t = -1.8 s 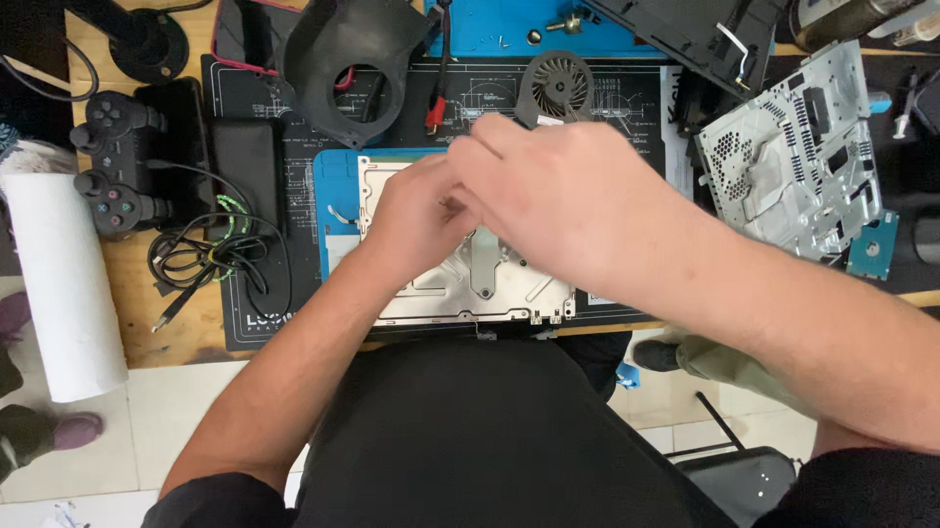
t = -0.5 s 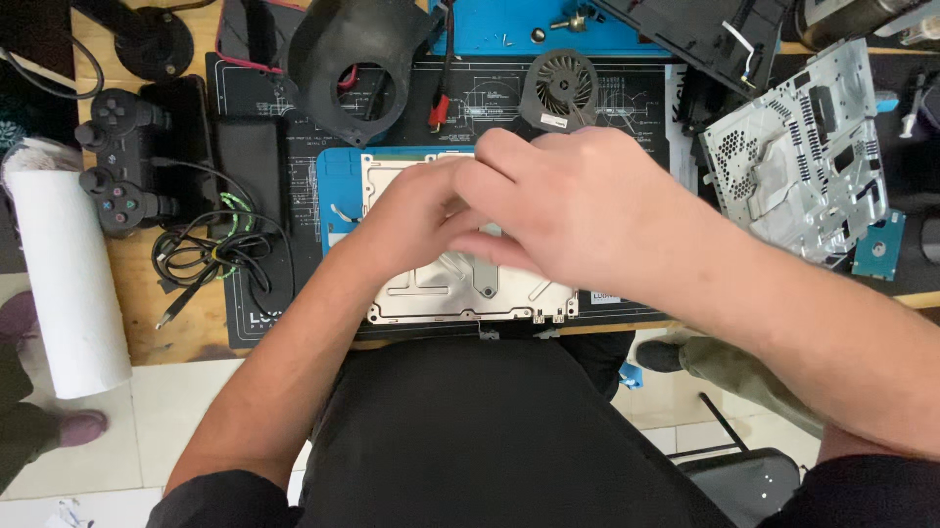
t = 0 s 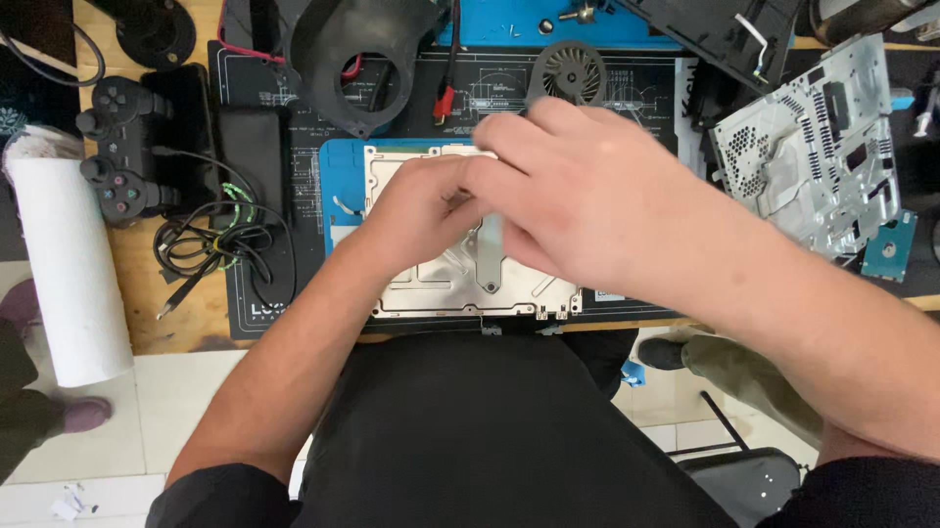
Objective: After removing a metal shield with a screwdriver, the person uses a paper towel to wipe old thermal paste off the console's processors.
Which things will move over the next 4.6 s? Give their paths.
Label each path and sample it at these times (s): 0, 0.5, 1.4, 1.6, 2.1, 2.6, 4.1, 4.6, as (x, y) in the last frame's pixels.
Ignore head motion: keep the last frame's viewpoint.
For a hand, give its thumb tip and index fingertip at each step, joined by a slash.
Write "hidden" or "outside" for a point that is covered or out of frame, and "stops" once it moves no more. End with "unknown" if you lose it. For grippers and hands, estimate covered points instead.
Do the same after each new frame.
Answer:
left hand: (494, 191)/(479, 206) (486, 192)/(462, 196) (495, 196)/(492, 182) (481, 197)/(466, 202) (495, 206)/(490, 198) (490, 192)/(498, 180) (474, 198)/(472, 201) (495, 204)/(496, 203)
right hand: (517, 201)/(484, 178) (515, 176)/(505, 188) (480, 175)/(482, 167) (504, 198)/(464, 183) (477, 188)/(507, 185) (522, 214)/(474, 191) (501, 201)/(485, 173) (545, 228)/(545, 239)

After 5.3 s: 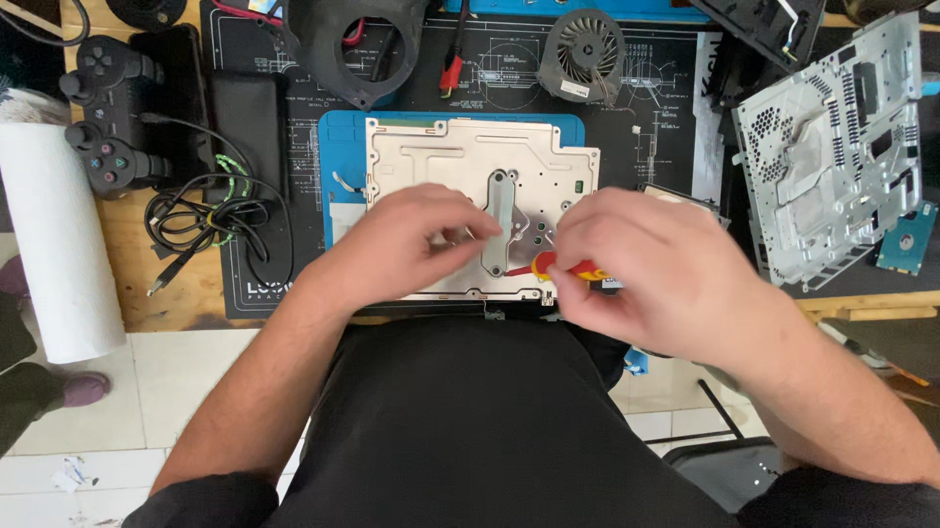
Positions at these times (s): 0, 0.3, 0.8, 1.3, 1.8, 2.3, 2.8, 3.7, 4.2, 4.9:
red and yellow screwdriver: (570, 268) (549, 265) (528, 280) (509, 294) (499, 281) (489, 283) (490, 282) (491, 282) (568, 279) (681, 276)
left hand: (482, 245)/(499, 238) (480, 236)/(493, 231) (509, 290)/(508, 284) (504, 287)/(515, 285) (483, 281)/(488, 279) (478, 277)/(484, 290) (476, 269)/(493, 274) (496, 273)/(495, 278) (511, 274)/(488, 270) (478, 270)/(479, 277)
right hand: (554, 260)/(568, 263) (539, 262)/(550, 264) (530, 304)/(512, 311) (545, 318)/(535, 327) (509, 339)/(483, 327) (513, 302)/(506, 304) (531, 293)/(517, 309) (500, 302)/(510, 313) (518, 326)/(496, 316) (700, 282)/(708, 264)

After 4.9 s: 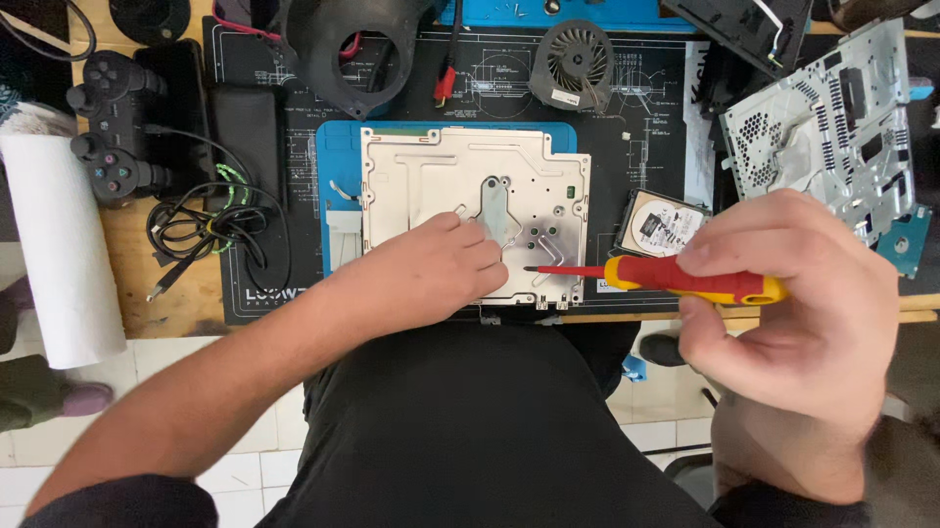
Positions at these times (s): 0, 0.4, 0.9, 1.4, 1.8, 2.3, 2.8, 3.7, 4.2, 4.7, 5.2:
red and yellow screwdriver: (668, 277) (680, 272) (672, 262) (667, 262) (670, 259) (676, 259) (675, 254) (673, 264) (662, 267) (653, 271) (689, 262)
flat grey metal bracket: (495, 217) (495, 217) (495, 217) (495, 217) (495, 217) (495, 217) (495, 217) (486, 184) (483, 33) (501, 49) (515, 61)
left hand: (474, 275)/(475, 282) (485, 265)/(472, 276) (466, 271)/(458, 291) (513, 283)/(475, 278) (471, 269)/(463, 287) (470, 66)/(470, 80) (501, 188)/(496, 170) (477, 128)/(478, 125) (444, 9)/(451, 24) (455, 21)/(467, 25) (491, 72)/(500, 50)
right hand: (687, 282)/(693, 265) (695, 279)/(713, 260) (689, 270)/(708, 248) (686, 269)/(708, 248) (693, 265)/(712, 242) (697, 266)/(721, 244) (700, 267)/(733, 231) (695, 274)/(723, 247) (685, 276)/(711, 252) (676, 279)/(698, 255) (707, 271)/(743, 233)

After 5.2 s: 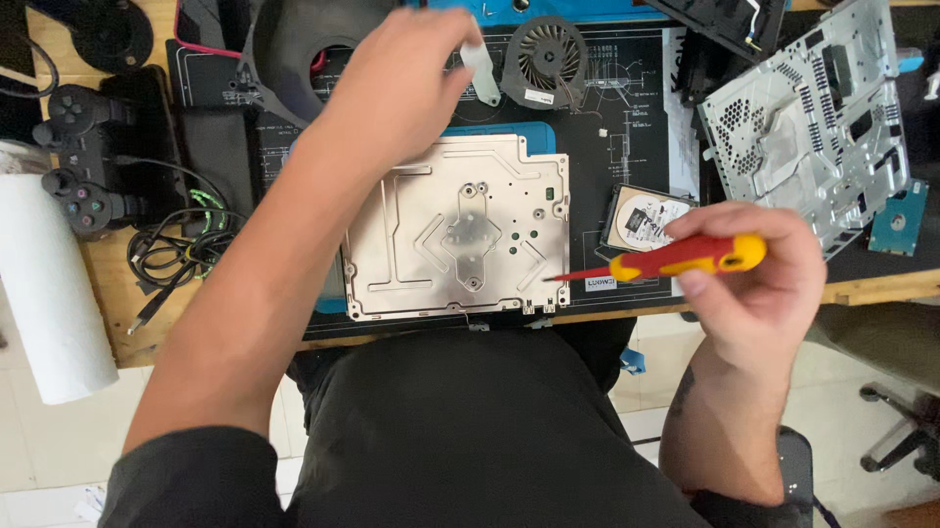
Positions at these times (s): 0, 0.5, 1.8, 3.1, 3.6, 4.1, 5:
red and yellow screwdriver: (668, 261) (620, 243) (632, 124) (643, 127) (637, 132) (633, 135) (614, 127)
left hand: (458, 75)/(466, 52) (354, 268)/(350, 247) (485, 246)/(484, 222) (583, 150)/(593, 154) (584, 156)/(593, 161) (581, 155)/(591, 158) (578, 154)/(567, 150)
right hand: (687, 271)/(721, 228) (582, 241)/(585, 210) (647, 78)/(659, 82) (636, 92)/(667, 88) (626, 103)/(662, 95) (624, 105)/(654, 98) (575, 143)/(616, 107)

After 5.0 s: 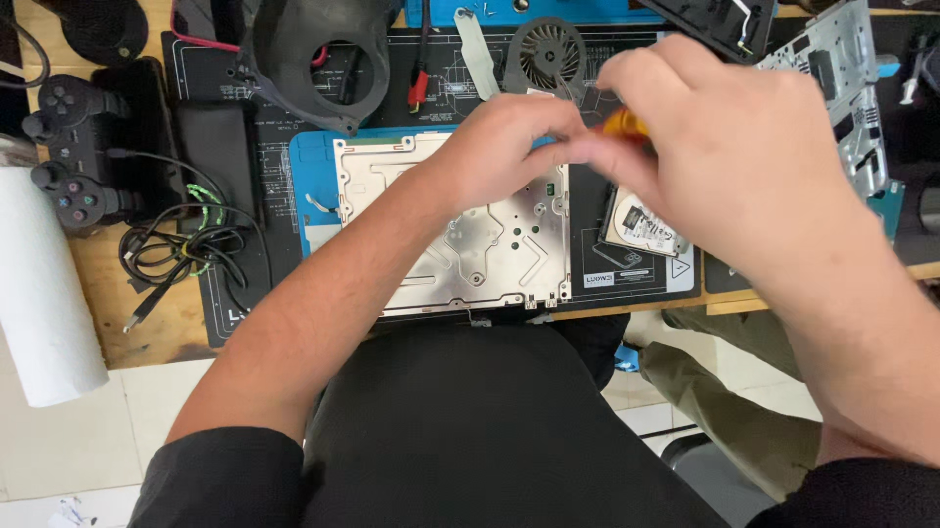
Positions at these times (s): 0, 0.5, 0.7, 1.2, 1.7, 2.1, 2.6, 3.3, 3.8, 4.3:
red and yellow screwdriver: (623, 125) (594, 129) (625, 120) (610, 120) (632, 118) (636, 117) (636, 171) (373, 124) (365, 188) (354, 244)
left hand: (583, 152)/(572, 149) (589, 157)/(585, 145) (601, 157)/(574, 145) (580, 151)/(588, 142) (584, 171)/(564, 145) (564, 157)/(560, 162) (459, 103)/(470, 95) (312, 189)/(325, 165) (315, 204)/(318, 199) (319, 241)/(320, 237)
right hand: (584, 140)/(625, 106) (638, 133)/(587, 96) (606, 109)/(609, 100) (624, 133)/(611, 84) (619, 127)/(620, 84) (634, 123)/(631, 86) (620, 159)/(637, 152) (350, 133)/(361, 107) (340, 204)/(350, 180) (327, 257)/(340, 243)

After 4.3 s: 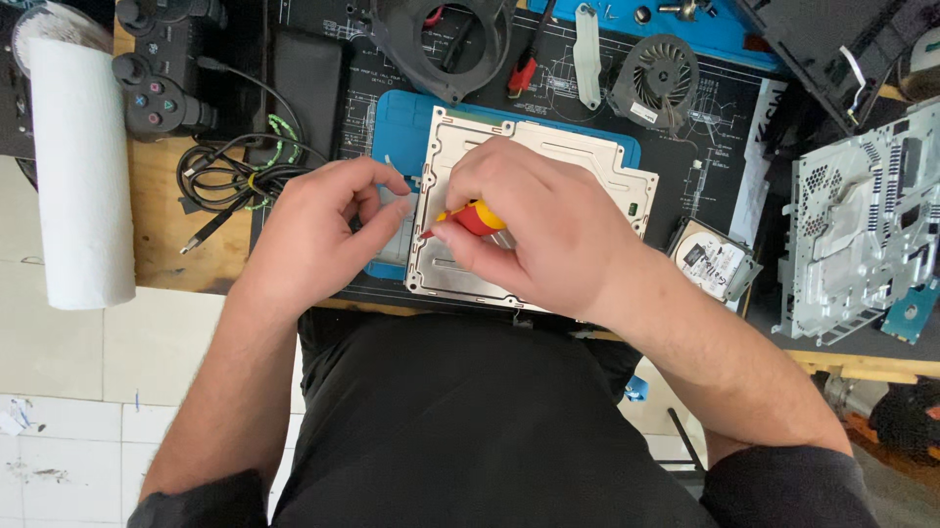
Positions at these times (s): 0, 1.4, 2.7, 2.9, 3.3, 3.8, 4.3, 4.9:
red and yellow screwdriver: (470, 220) hidden hidden hidden hidden hidden (679, 338) (672, 342)
left hand: (403, 205)/(404, 201) (388, 239)/(395, 255) (391, 260)/(368, 250) (383, 255)/(373, 244) (382, 251)/(380, 247) (389, 247)/(389, 250) (415, 233)/(394, 245) (421, 238)/(390, 241)
right hand: (438, 227)/(457, 216) (408, 258)/(427, 250) (380, 278)/(375, 251) (395, 264)/(371, 252) (389, 245)/(366, 269) (505, 329)/(480, 327) (683, 347)/(695, 335) (681, 350)/(680, 337)

